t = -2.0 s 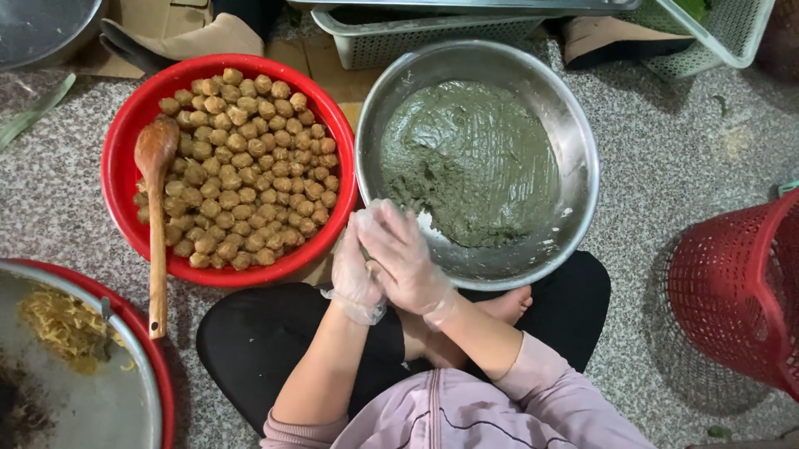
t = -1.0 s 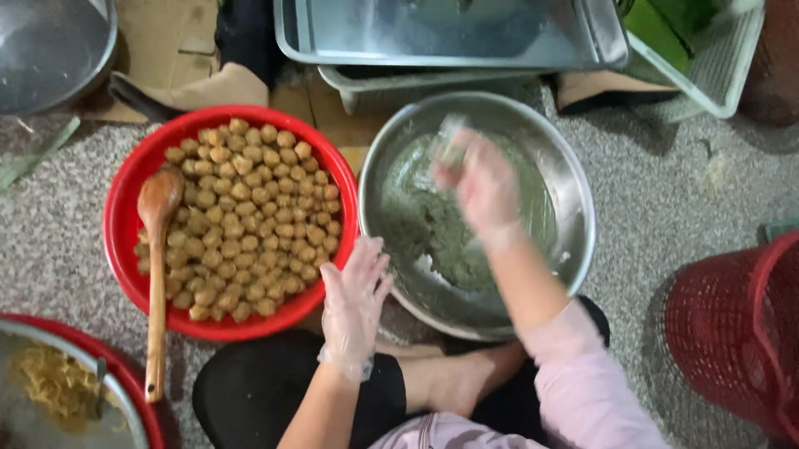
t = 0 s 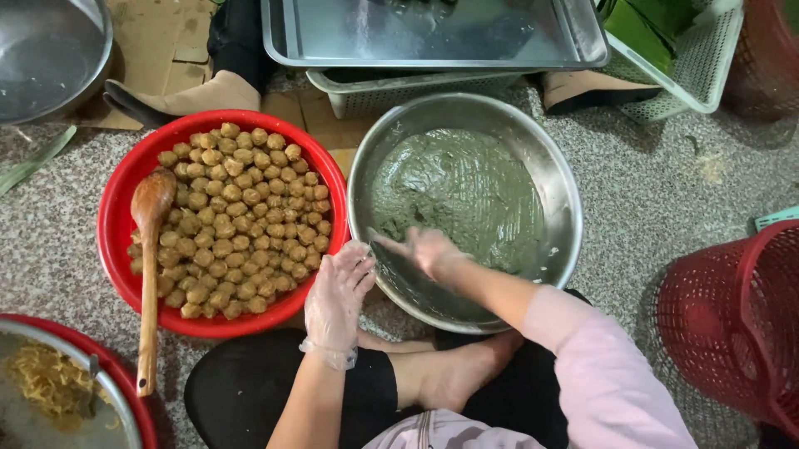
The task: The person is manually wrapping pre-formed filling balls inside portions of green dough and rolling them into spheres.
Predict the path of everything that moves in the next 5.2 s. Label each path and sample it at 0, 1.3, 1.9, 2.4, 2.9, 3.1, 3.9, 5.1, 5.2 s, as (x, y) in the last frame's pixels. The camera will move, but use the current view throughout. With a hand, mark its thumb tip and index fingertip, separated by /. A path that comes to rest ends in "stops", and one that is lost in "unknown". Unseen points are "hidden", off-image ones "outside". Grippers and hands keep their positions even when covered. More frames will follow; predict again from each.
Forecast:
green dough portion: hidden hidden hidden hidden (395, 281) (396, 274) (362, 253) (299, 251) (318, 250)
left hand: (321, 255)/(355, 245) (388, 268)/(405, 263) (374, 268)/(389, 244) (383, 265)/(387, 248) (385, 270)/(387, 254) (388, 277)/(384, 263) (343, 259)/(360, 237) (299, 256)/(301, 238) (351, 278)/(324, 237)
right hand: (416, 251)/(374, 236) (397, 275)/(384, 227) (360, 346)/(364, 261) (443, 219)/(447, 215) (397, 276)/(401, 272) (413, 286)/(401, 279) (358, 267)/(355, 262) (318, 271)/(311, 246) (330, 267)/(323, 250)

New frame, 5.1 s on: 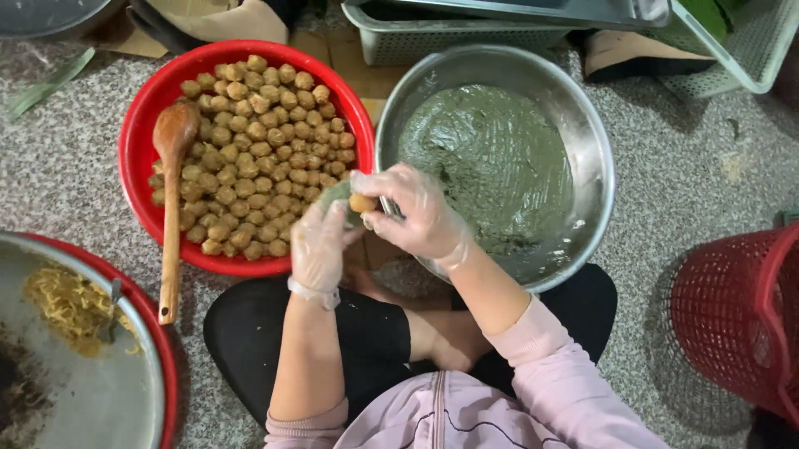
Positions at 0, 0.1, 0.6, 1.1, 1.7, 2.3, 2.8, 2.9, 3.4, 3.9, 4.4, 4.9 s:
green dough portion: (337, 198) (356, 199) (380, 210) (392, 218) (400, 230) (397, 226) (402, 229) (399, 228) (410, 233) (423, 266) (423, 250) (416, 240)
yellow-brown filling ball: (362, 202) (372, 203) (384, 218) (398, 222) hidden hidden hidden hidden hidden hidden hidden hidden
left hand: (338, 203)/(339, 186) (386, 230)/(363, 187) (379, 229)/(369, 197) (392, 232)/(382, 201) (388, 227)/(391, 207) (403, 235)/(404, 208) (403, 244)/(400, 215) (407, 243)/(404, 214) (403, 225)/(412, 215) (420, 254)/(434, 245) (419, 235)/(428, 248) (412, 234)/(426, 226)
right hand: (360, 215)/(357, 188) (372, 213)/(368, 193) (386, 226)/(371, 194) (412, 224)/(395, 201) (401, 259)/(409, 201) (412, 233)/(409, 214) (416, 240)/(414, 217) (416, 238)/(413, 228) (435, 220)/(431, 197) (448, 282)/(403, 212) (416, 268)/(422, 229) (424, 244)/(421, 234)

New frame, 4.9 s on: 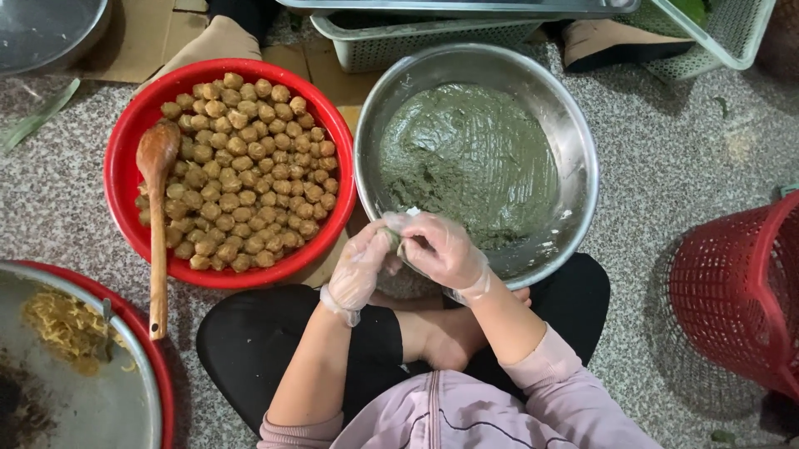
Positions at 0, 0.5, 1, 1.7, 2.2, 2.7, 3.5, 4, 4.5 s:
green dough portion: (393, 238) (393, 232) hidden hidden hidden hidden (455, 208) outside hidden
left hand: (389, 232)/(404, 223) (380, 229)/(392, 207) (385, 217)/(405, 245) (379, 223)/(399, 196) (352, 211)/(355, 189) (381, 228)/(406, 208) (331, 200)/(377, 190) (341, 202)/(370, 192) (338, 197)/(367, 189)
right hand: (402, 242)/(397, 232) (430, 224)/(426, 214) (433, 196)/(436, 220) (373, 222)/(400, 152) (347, 303)/(333, 239) (355, 253)/(347, 200) (460, 181)/(442, 200) outside (449, 182)/(446, 171)

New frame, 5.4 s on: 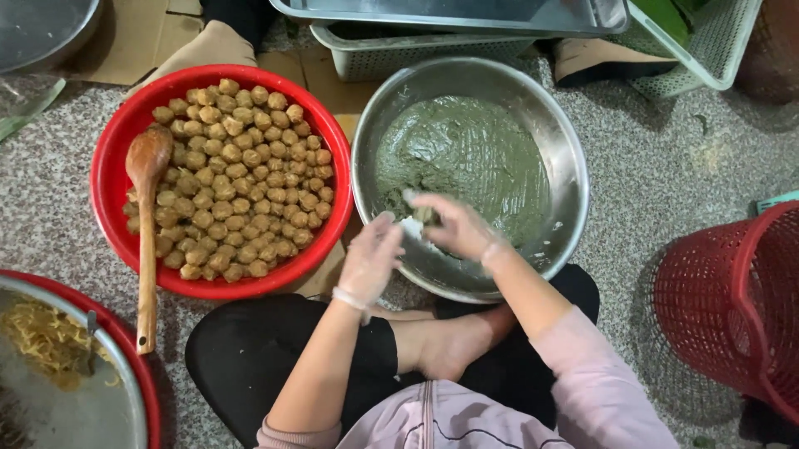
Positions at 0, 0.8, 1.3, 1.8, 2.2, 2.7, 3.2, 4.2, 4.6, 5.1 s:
green dough portion: (426, 215) (429, 234) hidden hidden hidden (291, 217) (269, 215) (363, 233) (376, 236) (377, 239)
left hand: (397, 227)/(392, 220) (388, 226)/(406, 215) (368, 285)/(379, 223) (399, 260)/(420, 242) (396, 251)/(398, 227) (266, 213)/(279, 195) (276, 213)/(268, 205) (362, 246)/(351, 209) (378, 254)/(365, 212) (362, 245)/(365, 228)
right hand: (419, 234)/(408, 199) (418, 237)/(412, 222) (361, 252)/(371, 193) (358, 273)/(377, 177) (385, 246)/(392, 211) (292, 224)/(290, 191) (317, 167)/(318, 161) (363, 245)/(347, 217) (386, 237)/(371, 207) (373, 264)/(364, 224)

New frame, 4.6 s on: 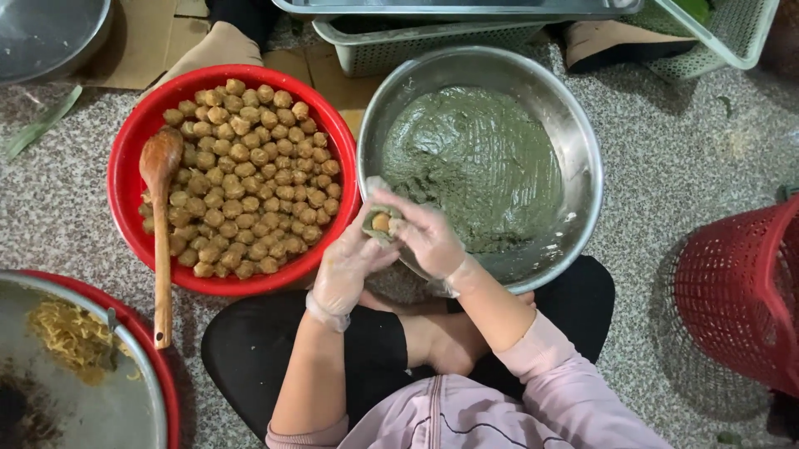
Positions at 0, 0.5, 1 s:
left hand: (383, 243)/(369, 202) (367, 234)/(370, 218) (379, 246)/(376, 218)
right hand: (389, 225)/(373, 195) (376, 252)/(365, 211) (392, 242)/(384, 214)

